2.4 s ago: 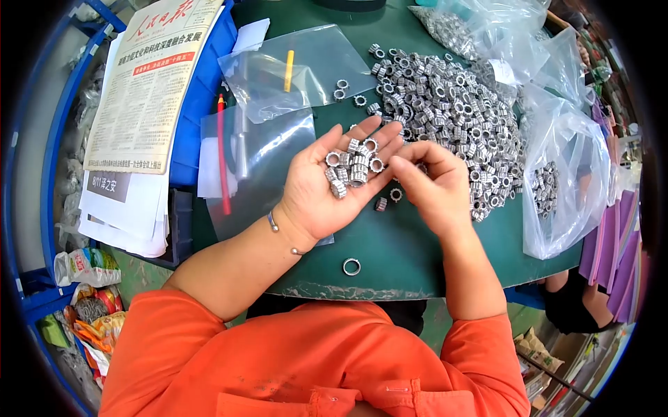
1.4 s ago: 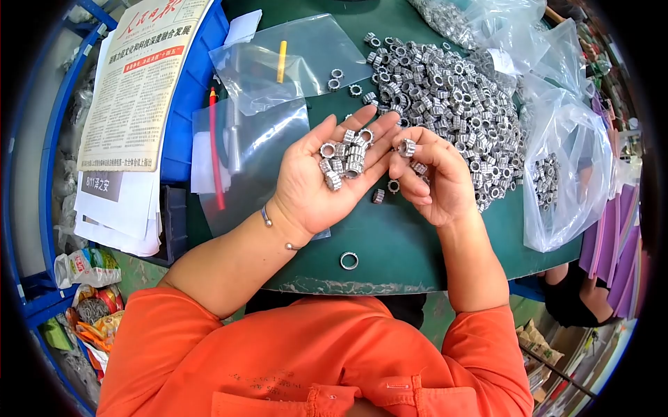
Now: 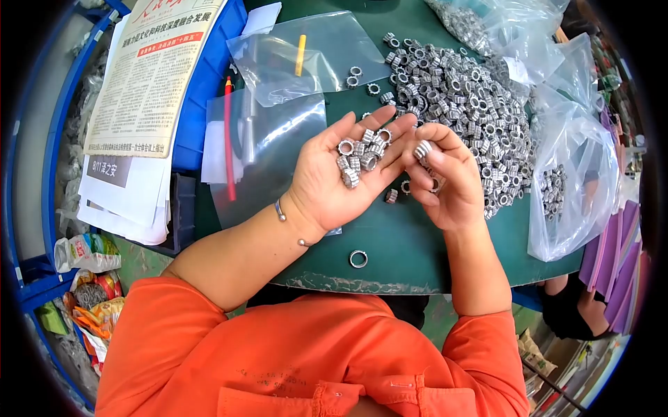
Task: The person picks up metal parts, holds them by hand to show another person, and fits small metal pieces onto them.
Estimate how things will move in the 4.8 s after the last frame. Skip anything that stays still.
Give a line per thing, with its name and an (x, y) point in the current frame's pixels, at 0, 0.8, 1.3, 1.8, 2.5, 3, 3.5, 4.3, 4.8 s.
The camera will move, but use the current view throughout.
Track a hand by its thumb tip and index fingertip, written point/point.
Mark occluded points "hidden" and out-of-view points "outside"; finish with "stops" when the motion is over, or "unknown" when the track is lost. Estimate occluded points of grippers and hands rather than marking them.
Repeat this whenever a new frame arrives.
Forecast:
bunch of ribbed metal rings: (424, 154) (410, 158) (420, 166) (418, 170) (427, 172) (412, 162) (412, 168) (440, 156) (422, 158)
left hand: (351, 113)/(393, 108) (350, 111)/(390, 105) (351, 112)/(390, 109) (349, 111)/(386, 105) (351, 113)/(389, 107) (353, 115)/(393, 109) (360, 117)/(402, 116) (355, 113)/(398, 109) (363, 119)/(407, 123)
right hand: (432, 147)/(421, 132) (411, 157)/(407, 145) (424, 150)/(411, 143) (423, 144)/(408, 135) (434, 151)/(415, 137) (392, 168)/(396, 152) (387, 167)/(395, 157) (449, 138)/(428, 132) (402, 158)/(411, 148)

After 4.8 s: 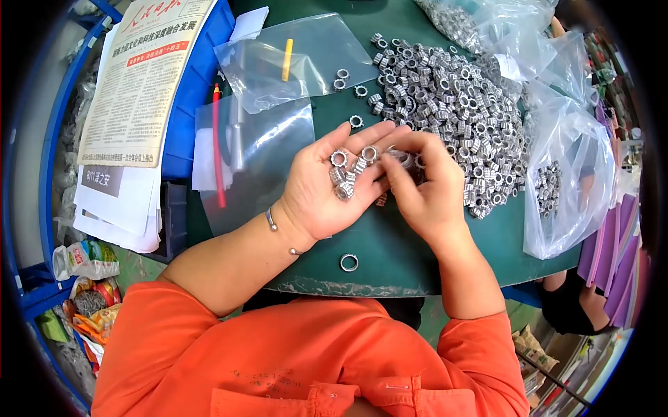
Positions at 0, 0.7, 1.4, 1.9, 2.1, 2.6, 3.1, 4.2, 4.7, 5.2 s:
handful of ribbed metal rings: (349, 171) (348, 172) (349, 176) (342, 171) (345, 174) (339, 172) (339, 172) (340, 176) (340, 176) (333, 162)
bunch of ribbed metal rings: (409, 161) (432, 166) (413, 181) (413, 186) (418, 182) (401, 182) (414, 164) (404, 176) (411, 169) (390, 184)
left hand: (348, 123)/(394, 125) (349, 122)/(397, 120) (348, 127)/(395, 124) (343, 120)/(391, 118) (343, 122)/(392, 119) (339, 118)/(387, 114) (343, 119)/(390, 115) (343, 120)/(391, 118) (342, 120)/(390, 117) (333, 115)/(381, 109)
right hand: (389, 160)/(398, 150) (436, 135)/(420, 136) (381, 160)/(380, 139) (414, 157)/(389, 149) (410, 157)/(402, 151) (372, 172)/(379, 160) (398, 162)/(392, 147) (380, 172)/(388, 161) (387, 176)/(386, 161) (363, 190)/(363, 177)

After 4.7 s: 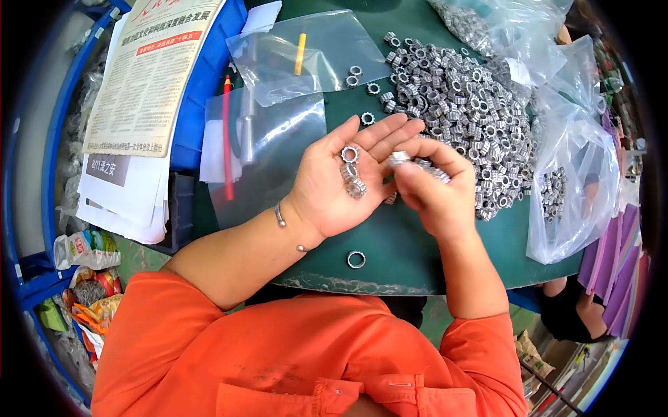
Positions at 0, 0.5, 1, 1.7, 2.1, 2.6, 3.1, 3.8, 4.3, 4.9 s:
handful of ribbed metal rings: (352, 172) (345, 158) (350, 162) (351, 156) (350, 156) (352, 157) (358, 161) hidden hidden hidden
bunch of ribbed metal rings: (423, 168) (401, 182) (404, 192) (398, 191) (403, 178) (409, 180) (419, 175) (428, 179) hidden hidden
left hand: (356, 117)/(403, 116) (347, 111)/(395, 107) (351, 112)/(403, 113) (353, 112)/(401, 112) (352, 112)/(403, 113) (356, 114)/(407, 114) (357, 114)/(410, 120) (334, 102)/(392, 106) (406, 228)/(424, 128) (432, 208)/(457, 140)
right hand: (398, 174)/(398, 159) (374, 187)/(374, 174) (396, 176)/(389, 165) (365, 187)/(376, 180) (378, 189)/(399, 174) (410, 154)/(394, 143) (383, 175)/(384, 162) (438, 146)/(415, 137) (581, 178)/(584, 175) (480, 174)/(490, 165)

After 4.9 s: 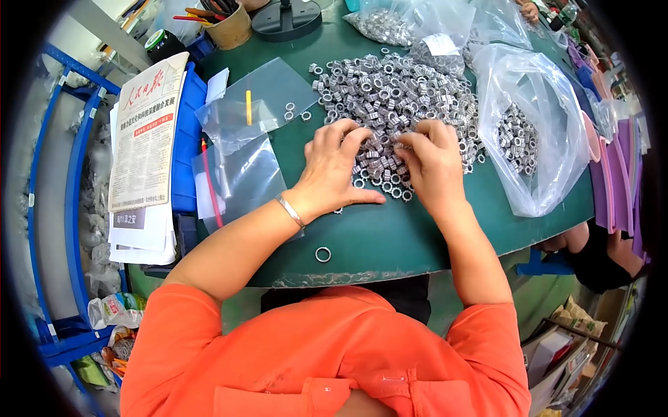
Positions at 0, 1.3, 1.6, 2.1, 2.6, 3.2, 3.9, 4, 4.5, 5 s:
handful of ribbed metal rings: (365, 160) (345, 167) (347, 164) (333, 173) stops
few ribbed metal rings: hidden hidden (389, 157) (400, 176) (409, 190) (391, 189) (371, 188) (372, 189) (381, 199) (396, 208)
left hand: (377, 195)/(369, 130) (355, 167)/(355, 151) (355, 167)/(348, 148) (391, 205)/(395, 196) (521, 401)/outside outside outside outside (336, 236)/(326, 136) (351, 207)/(339, 137)
right hand: (404, 150)/(407, 139) (380, 152)/(381, 130) (385, 166)/(391, 149) (403, 178)/(403, 163) (407, 198)/(437, 162) (391, 197)/(390, 191) (370, 197)/(370, 178) (371, 199)/(374, 181) (378, 207)/(383, 193) (400, 207)/(394, 195)

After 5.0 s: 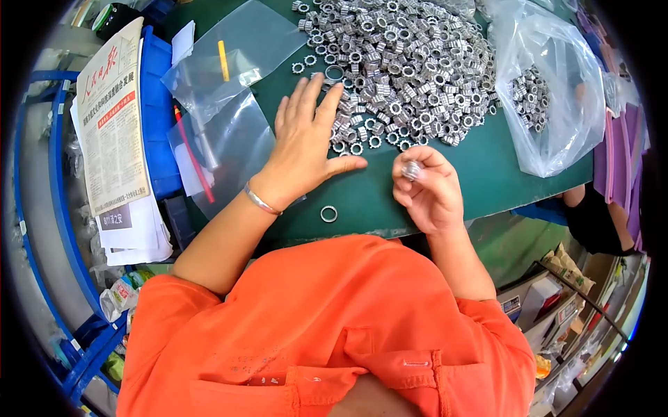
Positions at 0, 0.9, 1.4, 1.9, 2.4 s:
handful of ribbed metal rings: (342, 127) (340, 145) (341, 147) (334, 143) (327, 133)
few ribbed metal rings: (411, 171) (402, 182) (399, 187) (398, 177) hidden
left hand: (356, 163)/(339, 86) (347, 150)/(344, 133) (345, 146)/(345, 138) (338, 135)/(340, 129) (344, 153)/(341, 137)
right hand: (416, 170)/(409, 156) (392, 193)/(395, 175) (390, 198)/(387, 176) (401, 176)/(390, 163) (385, 142)/(384, 130)

